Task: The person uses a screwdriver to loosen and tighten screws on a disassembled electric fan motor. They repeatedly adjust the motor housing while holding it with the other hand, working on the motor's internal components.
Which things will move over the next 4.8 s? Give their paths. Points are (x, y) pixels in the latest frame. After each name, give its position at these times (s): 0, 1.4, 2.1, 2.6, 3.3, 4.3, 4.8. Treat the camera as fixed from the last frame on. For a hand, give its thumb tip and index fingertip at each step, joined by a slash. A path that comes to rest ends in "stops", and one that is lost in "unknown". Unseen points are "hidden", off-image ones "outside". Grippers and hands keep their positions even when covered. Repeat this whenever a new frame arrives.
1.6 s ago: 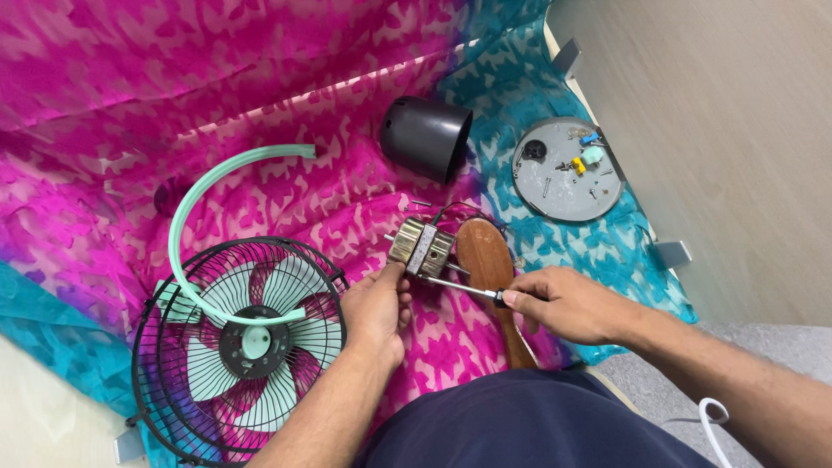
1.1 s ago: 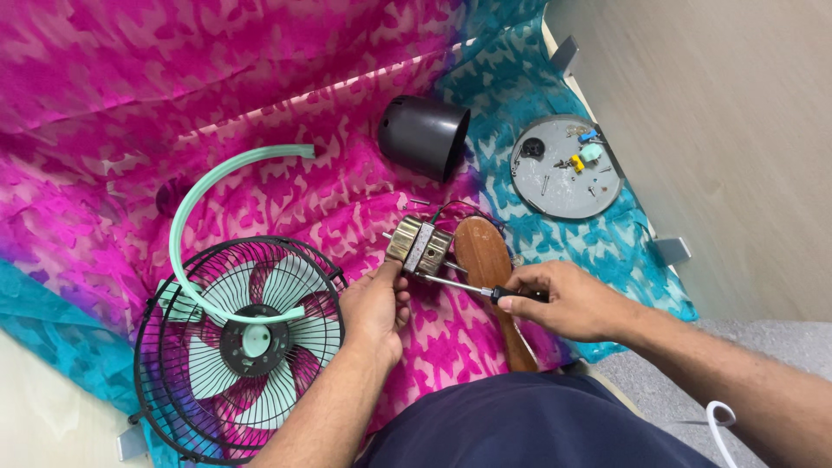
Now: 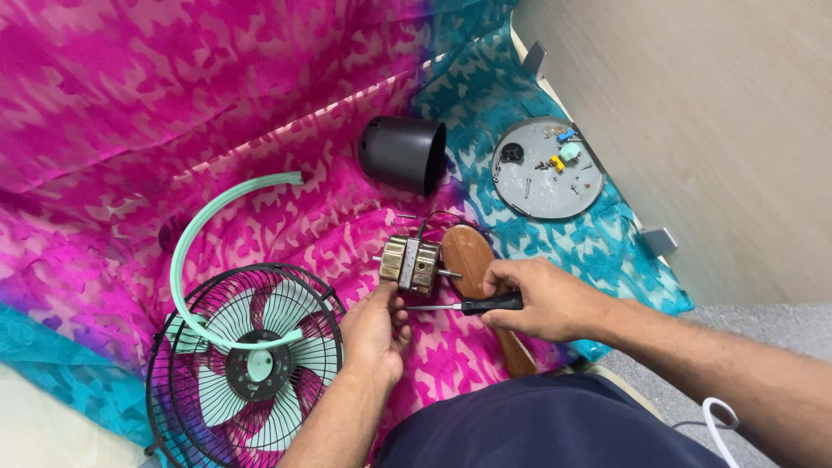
black-handled screwdriver: (469, 307) (494, 295) (504, 297) (504, 301) (505, 294) (498, 302) (496, 298)
metal fan motor: (410, 264) (406, 263) (407, 256) (407, 257) (403, 252) (408, 247) (409, 245)
left hand: (391, 284)/(394, 292) (428, 287)/(392, 275) (419, 285)/(386, 274) (420, 283)/(389, 283) (421, 281)/(387, 275) (409, 276)/(391, 269) (408, 273)/(390, 264)
right hand: (486, 322)/(496, 295) (510, 319)/(507, 304) (515, 318)/(517, 311) (514, 323)/(514, 314) (518, 318)/(516, 307) (508, 324)/(508, 312) (509, 319)/(506, 306)

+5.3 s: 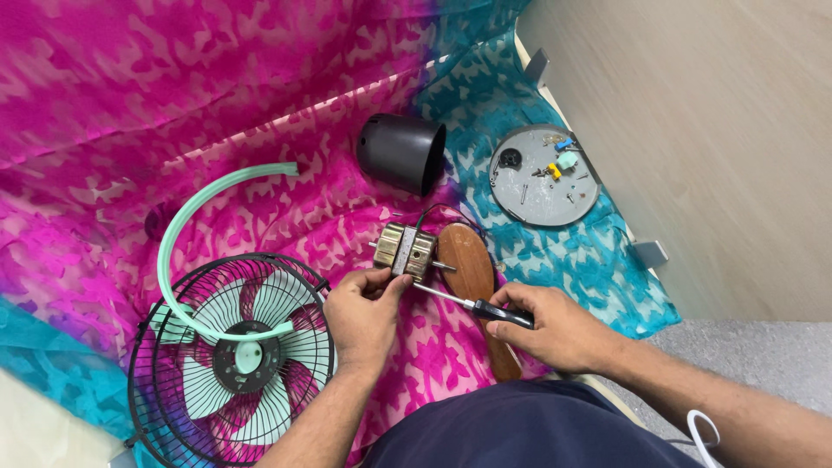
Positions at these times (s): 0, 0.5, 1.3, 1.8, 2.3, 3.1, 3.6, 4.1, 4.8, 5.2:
right hand: (491, 328)/(491, 312) (496, 324)/(493, 313) (498, 322)/(491, 317) (484, 317)/(483, 304) (497, 319)/(491, 304) (489, 344)/(499, 329) (484, 342)/(499, 330) (485, 342)/(500, 329) (487, 327)/(497, 338) (484, 332)/(500, 326)

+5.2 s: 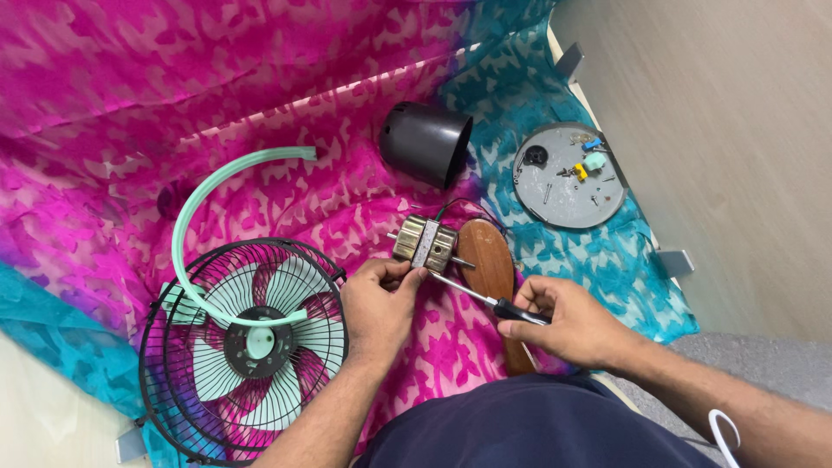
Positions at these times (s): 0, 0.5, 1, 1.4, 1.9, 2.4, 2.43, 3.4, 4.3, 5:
left hand: (421, 271)/(410, 268) (421, 271)/(409, 269) (420, 270)/(408, 264) (422, 271)/(408, 265) (422, 271)/(410, 263) (400, 254)/(403, 259) (400, 255)/(403, 260) (398, 259)/(405, 267) (408, 264)/(410, 273) (407, 264)/(410, 272)

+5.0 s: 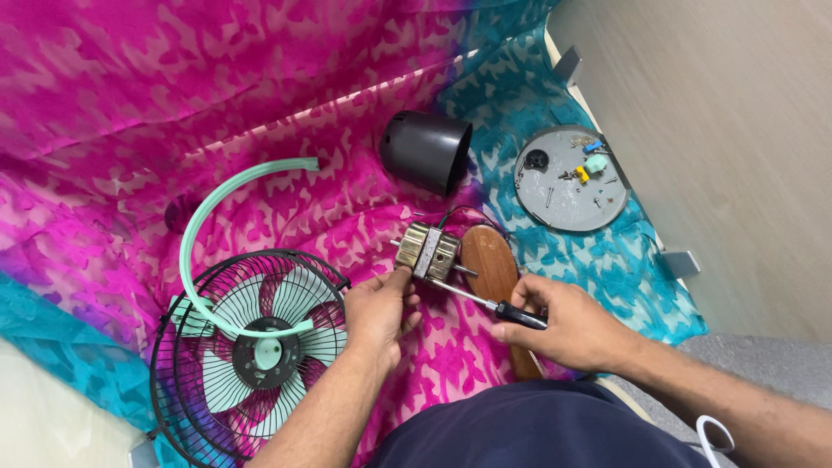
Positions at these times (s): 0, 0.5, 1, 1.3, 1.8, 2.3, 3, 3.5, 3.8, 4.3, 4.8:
right hand: (501, 331)/(522, 316) (506, 333)/(524, 314) (516, 331)/(534, 320) (506, 310)/(517, 327) (507, 315)/(517, 333) (506, 320)/(516, 334) (509, 328)/(527, 316) (509, 333)/(530, 322) (507, 318)/(516, 332) (506, 324)/(512, 315) (502, 304)/(509, 309)

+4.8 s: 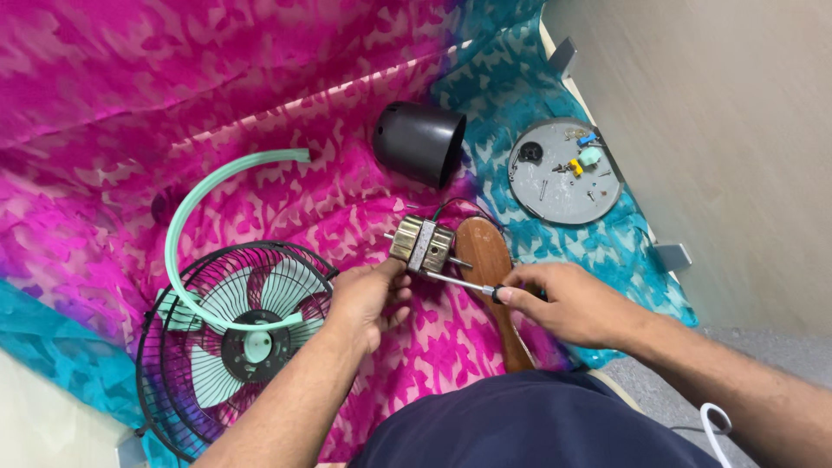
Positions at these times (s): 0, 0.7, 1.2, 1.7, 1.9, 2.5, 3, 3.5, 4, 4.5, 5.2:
black-handled screwdriver: (498, 294) (495, 292) (486, 312) (491, 305) (488, 304) (473, 301) (483, 300) (488, 299) (486, 287) (485, 294) (482, 299)
left hand: (401, 263)/(403, 270) (396, 259)/(397, 270) (396, 255)/(397, 268) (401, 251)/(402, 267) (396, 252)/(396, 267) (385, 257)/(386, 268) (393, 255)/(394, 266) (394, 261)/(397, 274) (390, 251)/(393, 268) (394, 262)/(393, 267) (387, 259)/(390, 267)
right hand: (500, 297)/(506, 301) (502, 314)/(527, 292) (492, 328)/(505, 334) (501, 307)/(507, 317) (486, 340)/(501, 315) (480, 320)/(496, 319) (493, 299)/(505, 326) (498, 287)/(510, 325) (493, 293)/(508, 309) (491, 298)/(512, 325) (478, 311)/(494, 316)

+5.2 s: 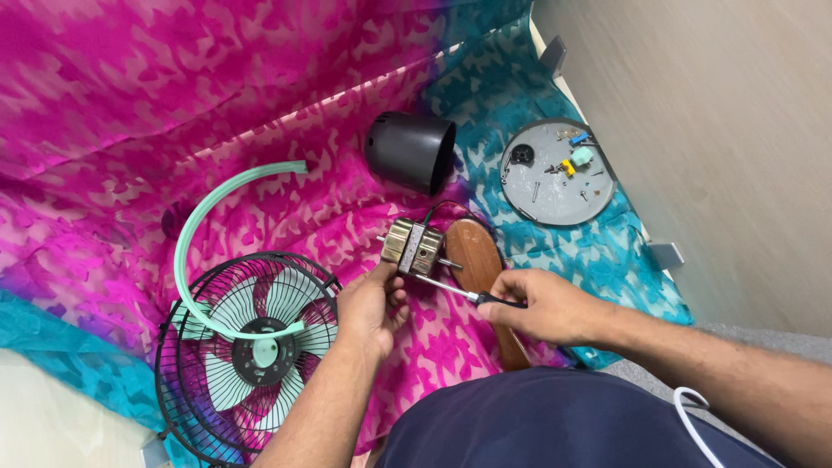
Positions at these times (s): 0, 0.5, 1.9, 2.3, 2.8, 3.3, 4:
left hand: (390, 264)/(393, 272) (393, 266)/(397, 272) (386, 258)/(388, 268) (390, 262)/(393, 268) (386, 258)/(388, 266) (381, 257)/(384, 269) (415, 297)/(382, 284)
right hand: (481, 311)/(496, 316) (483, 319)/(504, 318) (482, 308)/(488, 311) (482, 321)/(491, 316) (475, 322)/(493, 320) (477, 302)/(491, 323) (472, 322)/(486, 335)

